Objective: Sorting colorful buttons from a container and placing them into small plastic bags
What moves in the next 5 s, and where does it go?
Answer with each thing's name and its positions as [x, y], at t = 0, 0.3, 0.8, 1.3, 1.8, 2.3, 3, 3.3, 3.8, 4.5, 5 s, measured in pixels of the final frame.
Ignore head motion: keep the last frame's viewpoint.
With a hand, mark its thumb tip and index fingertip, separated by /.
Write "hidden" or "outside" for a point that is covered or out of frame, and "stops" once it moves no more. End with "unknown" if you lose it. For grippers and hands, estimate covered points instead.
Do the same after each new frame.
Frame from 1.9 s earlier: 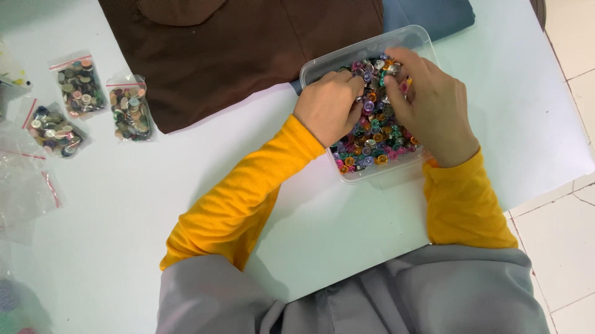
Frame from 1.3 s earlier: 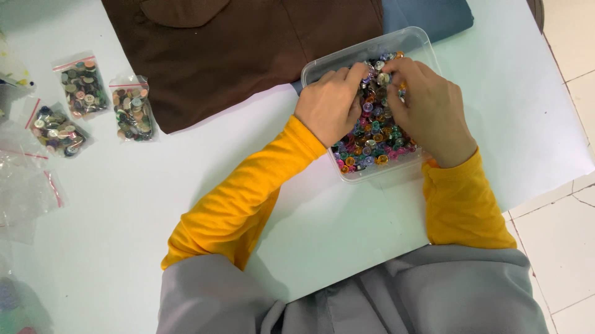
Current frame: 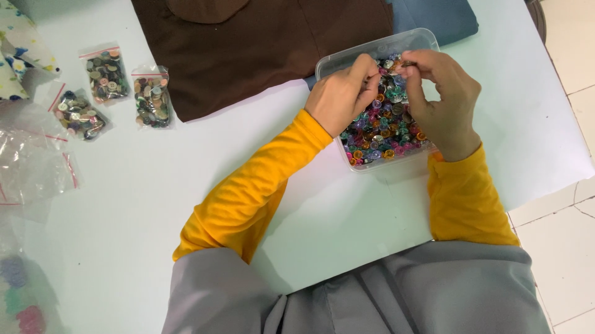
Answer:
round bronze button: hidden [334, 93] [203, 175] [193, 163] [199, 165] [205, 164] [203, 165] [216, 160] stops
round bronze button: [407, 63] [415, 97] [254, 180] [241, 145] [242, 146] [244, 146] [242, 148] [244, 147] stops
left hand: [374, 83]/[368, 79] [335, 100]/[340, 86] [202, 177]/[201, 173] [204, 171]/[201, 168] [205, 170]/[201, 168] [212, 167]/[207, 167] [212, 171]/[204, 167] [236, 185]/[232, 170] [356, 82]/[362, 80] [350, 96]/[363, 78] [376, 80]/[377, 79]
right hand: [415, 65]/[408, 56] [416, 102]/[411, 108] [247, 188]/[248, 183] [233, 159]/[233, 151] [236, 153]/[233, 153] [237, 156]/[235, 154] [236, 160]/[232, 153] [270, 185]/[261, 173] [380, 100]/[374, 80] [407, 84]/[393, 68] [394, 92]/[392, 85]

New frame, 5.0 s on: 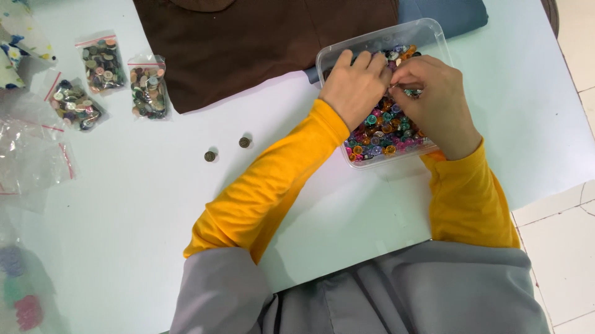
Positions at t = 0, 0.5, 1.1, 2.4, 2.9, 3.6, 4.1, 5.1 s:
left hand: [377, 77]/[378, 75] [368, 79]/[370, 70] [364, 75]/[371, 75] [163, 176]/[156, 169] [163, 177]/[158, 170] [164, 182]/[149, 166] [158, 179]/[150, 167] [356, 128]/[356, 85]
right hand: [395, 90]/[392, 82] [397, 78]/[398, 63] [388, 94]/[384, 79] [169, 175]/[176, 180] [171, 167]/[174, 170] [181, 170]/[175, 165] [196, 161]/[198, 162] [373, 135]/[367, 93]

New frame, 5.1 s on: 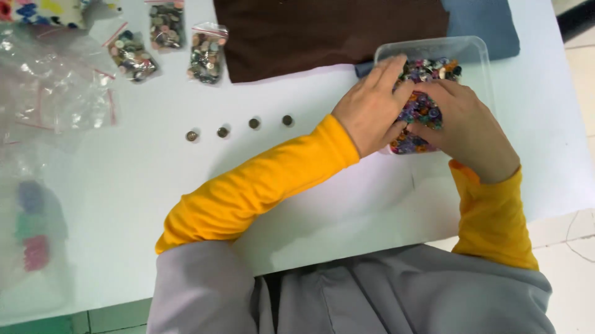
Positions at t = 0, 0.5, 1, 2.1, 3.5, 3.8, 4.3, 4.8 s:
left hand: [399, 122]/[410, 81] [390, 105]/[413, 78] [422, 70]/[435, 59] [399, 89]/[415, 88] [390, 87]/[407, 82] [385, 91]/[406, 83] [389, 88]/[405, 83] [389, 88]/[406, 84]
right hand: [414, 131]/[417, 90] [428, 112]/[428, 83] [445, 88]/[450, 72] [424, 104]/[426, 84] [442, 77]/[437, 76] [448, 75]/[444, 62] [433, 94]/[426, 78] [435, 86]/[433, 76]

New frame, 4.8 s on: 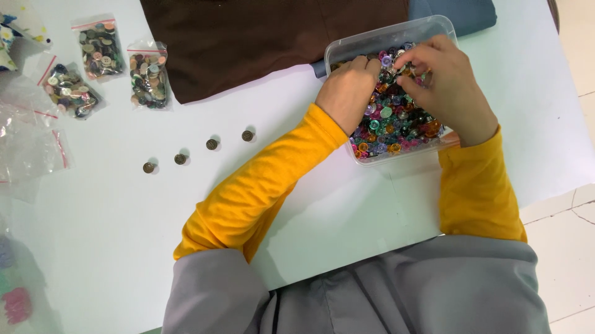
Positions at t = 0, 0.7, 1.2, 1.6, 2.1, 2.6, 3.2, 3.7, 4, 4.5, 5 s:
round bronze button: hidden hidden [246, 162] [228, 159] [216, 155] stops
round bronze button: hidden [407, 80] [286, 163] [252, 153] [251, 145] stops
left hand: [354, 84]/[370, 79] [356, 81]/[358, 81] [246, 172]/[244, 168] [222, 168]/[225, 165] [208, 165]/[211, 163] [208, 165]/[208, 163] [303, 155]/[306, 140] [380, 115]/[381, 71] [360, 81]/[376, 64] [385, 129]/[379, 101] [378, 114]/[382, 87]
right hand: [400, 79]/[395, 68] [401, 86]/[416, 79] [284, 174]/[273, 166] [242, 163]/[239, 163] [243, 149]/[242, 150] [245, 154]/[241, 150] [320, 133]/[326, 130] [391, 127]/[393, 75] [400, 88]/[403, 67] [414, 129]/[399, 117] [393, 100]/[403, 82]

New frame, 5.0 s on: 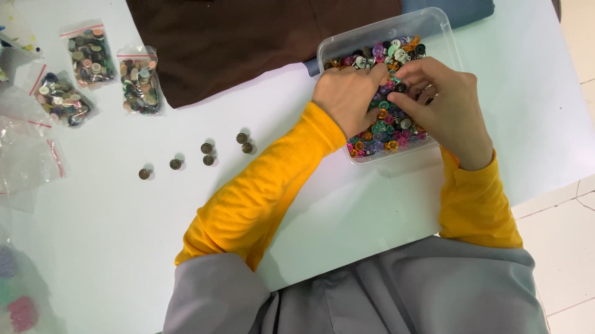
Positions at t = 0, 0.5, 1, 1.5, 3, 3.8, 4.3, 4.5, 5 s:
round bronze button: hidden hidden hidden hidden hidden [273, 116] [140, 191] [148, 193] [150, 182]
round bronze button: hidden hidden hidden hidden hidden [386, 76] [177, 184] [172, 183] [170, 176]
left hand: [375, 111]/[378, 83] [388, 88]/[388, 76] [384, 83]/[389, 87] [389, 81]/[375, 89] [383, 69]/[390, 64] [279, 123]/[276, 113] [147, 197]/[136, 186] [159, 190]/[153, 187] [154, 185]/[147, 185]
right hand: [389, 97]/[399, 79] [400, 77]/[396, 85] [396, 106]/[407, 99] [413, 83]/[400, 76] [405, 88]/[414, 72] [387, 78]/[387, 70] [176, 185]/[184, 184] [171, 185]/[179, 187] [178, 175]/[174, 180]

